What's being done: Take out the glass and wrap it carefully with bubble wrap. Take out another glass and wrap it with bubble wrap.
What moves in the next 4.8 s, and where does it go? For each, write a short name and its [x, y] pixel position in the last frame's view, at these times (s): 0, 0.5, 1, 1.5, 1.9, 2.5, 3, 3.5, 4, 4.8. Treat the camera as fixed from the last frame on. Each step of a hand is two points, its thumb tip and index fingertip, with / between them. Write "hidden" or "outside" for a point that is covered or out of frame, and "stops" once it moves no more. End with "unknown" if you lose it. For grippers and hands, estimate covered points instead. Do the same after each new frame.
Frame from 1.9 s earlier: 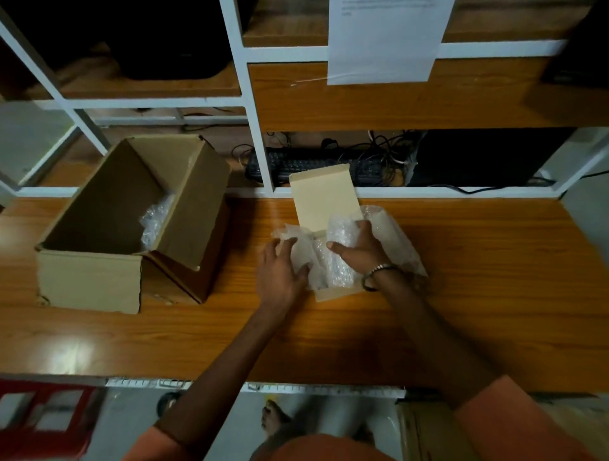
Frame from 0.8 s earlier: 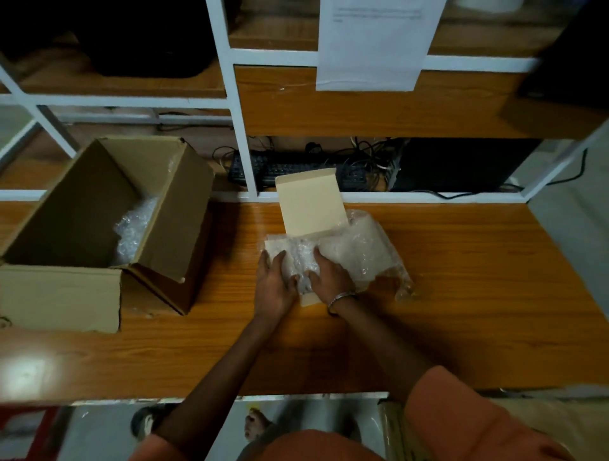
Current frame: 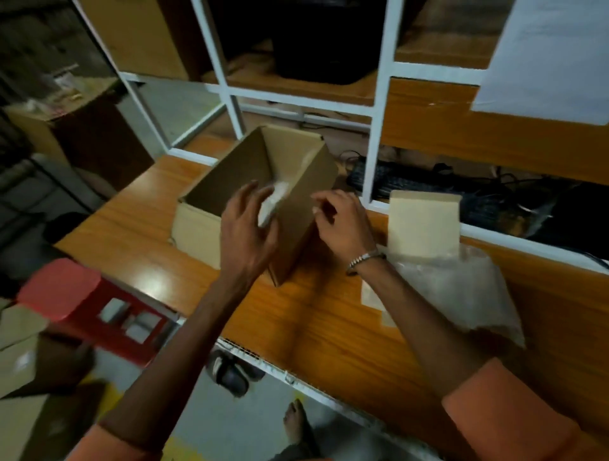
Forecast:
long bubble wrap sheet: [273, 200] [258, 213] [262, 151] [417, 225] [446, 286] [473, 329] [448, 308] [454, 343] [446, 345] [444, 349]
left hand: [278, 217]/[268, 189] [219, 201]/[214, 190] [249, 140]/[247, 139] [370, 169]/[378, 179] [333, 208]/[337, 210] [532, 285]/[532, 265] [488, 285]/[468, 291] [499, 316]/[483, 313] [519, 322]/[515, 324] [511, 310]/[490, 316]
right hand: [317, 211]/[312, 199] [259, 199]/[258, 197] [281, 106]/[281, 104] [471, 259]/[476, 267] [587, 317]/[569, 313] [518, 289]/[504, 289] [539, 315]/[523, 311] [522, 306]/[528, 329] [525, 325]/[523, 335] [518, 359]/[538, 331]

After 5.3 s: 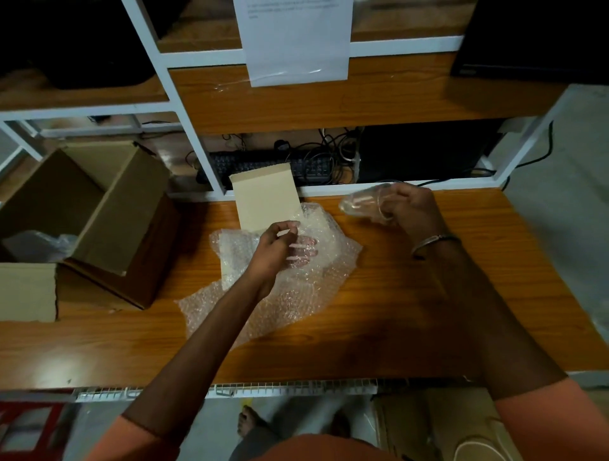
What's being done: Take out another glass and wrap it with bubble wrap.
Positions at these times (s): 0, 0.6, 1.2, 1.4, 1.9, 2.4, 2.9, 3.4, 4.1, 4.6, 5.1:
clear drinking glass: [367, 203] [307, 222] [278, 214] [270, 212] [276, 225] hidden hidden hidden hidden hidden hidden
long bubble wrap sheet: [285, 287] [278, 292] [277, 280] [280, 278] [292, 274] [293, 266] [270, 252] [257, 233] [260, 240] [260, 210] [260, 207]
left hand: [295, 230]/[300, 229] [294, 223]/[294, 209] [254, 228]/[251, 206] [249, 220]/[244, 203] [248, 191]/[275, 214] [264, 213]/[266, 197] [239, 180]/[253, 193] [244, 211]/[242, 193] [246, 213]/[243, 183] [232, 190]/[251, 199] [242, 214]/[240, 190]
right hand: [378, 206]/[375, 198] [310, 226]/[308, 212] [301, 194]/[290, 191] [278, 234]/[268, 198] [288, 241]/[276, 206] [270, 200]/[269, 200] [262, 210]/[263, 178] [256, 199]/[260, 183] [253, 191]/[263, 181] [261, 217]/[260, 180] [259, 196]/[262, 179]

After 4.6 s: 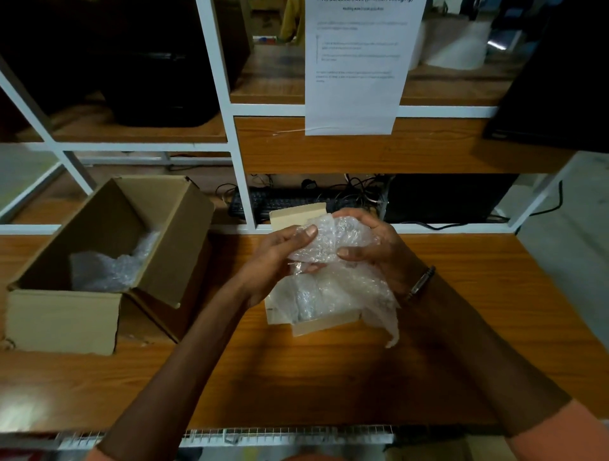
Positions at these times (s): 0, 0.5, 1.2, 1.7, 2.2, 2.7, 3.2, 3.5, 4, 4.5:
long bubble wrap sheet: [335, 249] [334, 247] [343, 247] [350, 262] [354, 241] [346, 236] [331, 243] [327, 266] [325, 268] [338, 266]
left hand: [314, 231]/[322, 238] [319, 253]/[312, 229] [315, 239]/[312, 243] [287, 263]/[314, 220] [324, 257]/[323, 252] [302, 265]/[298, 210] [317, 219]/[312, 219] [314, 253]/[318, 258] [317, 254]/[314, 257] [337, 278]/[313, 226]
right hand: [339, 256]/[334, 221] [338, 237]/[335, 220] [355, 259]/[351, 226] [373, 264]/[353, 230] [378, 208]/[381, 197] [367, 230]/[371, 203] [353, 255]/[344, 230] [352, 263]/[341, 243] [332, 270]/[329, 239] [336, 257]/[343, 248]

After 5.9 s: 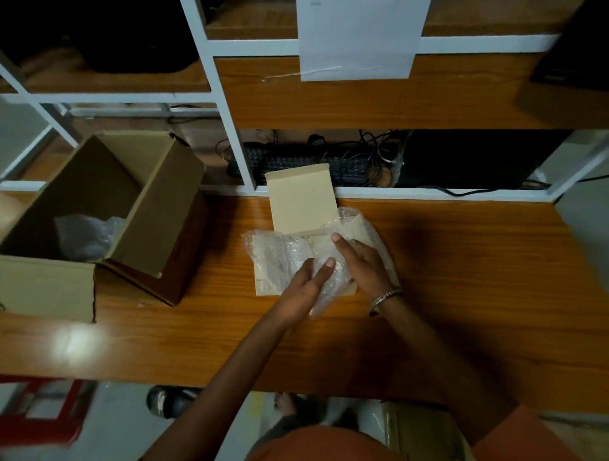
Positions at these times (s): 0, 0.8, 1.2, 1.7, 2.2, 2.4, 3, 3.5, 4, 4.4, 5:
long bubble wrap sheet: [329, 269] [322, 252] [315, 258] [316, 262] [315, 265] [313, 263] [332, 260] hidden hidden hidden hidden
left hand: [329, 257]/[323, 251] [301, 258]/[301, 242] [309, 276]/[304, 256] [305, 276]/[302, 251] [306, 276]/[301, 253] [304, 276]/[298, 252] [270, 257]/[256, 258] [302, 249]/[300, 245] [302, 264]/[303, 247] [306, 270]/[302, 249] [308, 270]/[305, 260]
right hand: [332, 235]/[336, 258] [312, 236]/[337, 212] [312, 256]/[331, 227] [328, 266]/[313, 248] [320, 276]/[312, 256] [317, 274]/[310, 255] [363, 247]/[373, 238] [315, 244]/[316, 240] [315, 261]/[314, 231] [322, 273]/[315, 258] [318, 255]/[312, 243]

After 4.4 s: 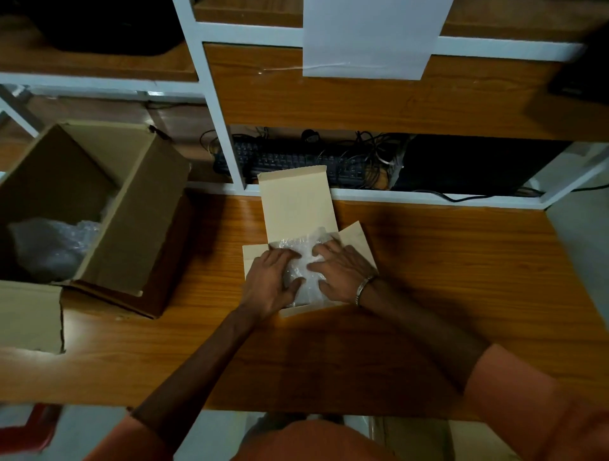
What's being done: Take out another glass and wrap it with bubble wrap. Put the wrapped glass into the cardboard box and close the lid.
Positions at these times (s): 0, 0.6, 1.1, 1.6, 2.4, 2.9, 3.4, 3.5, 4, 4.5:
left hand: [303, 282]/[298, 258] [304, 281]/[301, 270] [328, 286]/[315, 296] [342, 288]/[316, 290] [335, 300]/[314, 295] [352, 286]/[318, 308] [353, 305]/[316, 302] [349, 305]/[319, 299] [283, 274]/[273, 274] [112, 226]/[110, 223]
right hand: [320, 285]/[311, 268] [316, 266]/[309, 252] [313, 259]/[302, 249] [315, 266]/[314, 259] [317, 251]/[304, 247] [318, 278]/[311, 255] [345, 285]/[314, 273] [342, 278]/[316, 274] [320, 242]/[302, 252] [197, 211]/[180, 217]

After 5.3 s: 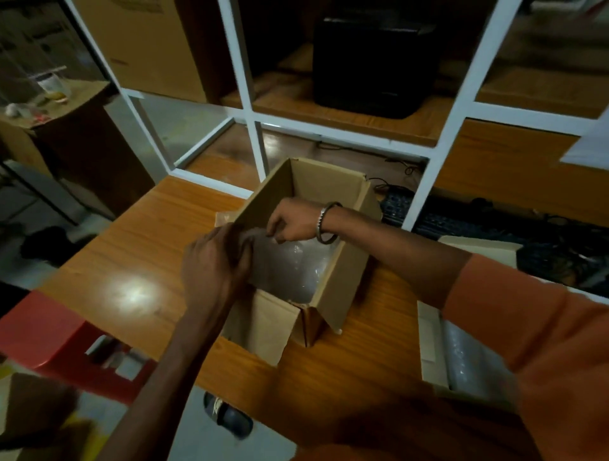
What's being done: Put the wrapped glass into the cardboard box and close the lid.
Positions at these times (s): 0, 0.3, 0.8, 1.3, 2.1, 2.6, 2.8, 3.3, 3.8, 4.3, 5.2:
small bubble wrap sheet: [288, 264] [356, 203] [528, 308] [486, 350] [485, 352] [477, 353] [476, 354] [480, 354] [482, 353] [479, 356] [473, 355]
left hand: [254, 240]/[243, 225] [341, 203]/[328, 193] [498, 290]/[493, 286] [483, 340]/[452, 294] [491, 380]/[471, 324] [457, 372]/[462, 319] [459, 369]/[465, 311] [465, 366]/[464, 325] [492, 378]/[465, 320] [476, 389]/[466, 314] [458, 374]/[462, 313]
right hand: [276, 241]/[270, 235] [383, 173]/[388, 151] [581, 304]/[576, 304] [531, 354]/[535, 331] [521, 383]/[506, 331] [525, 381]/[505, 332] [518, 383]/[505, 331] [522, 375]/[505, 320] [497, 379]/[501, 334] [513, 399]/[501, 321] [512, 387]/[505, 324]

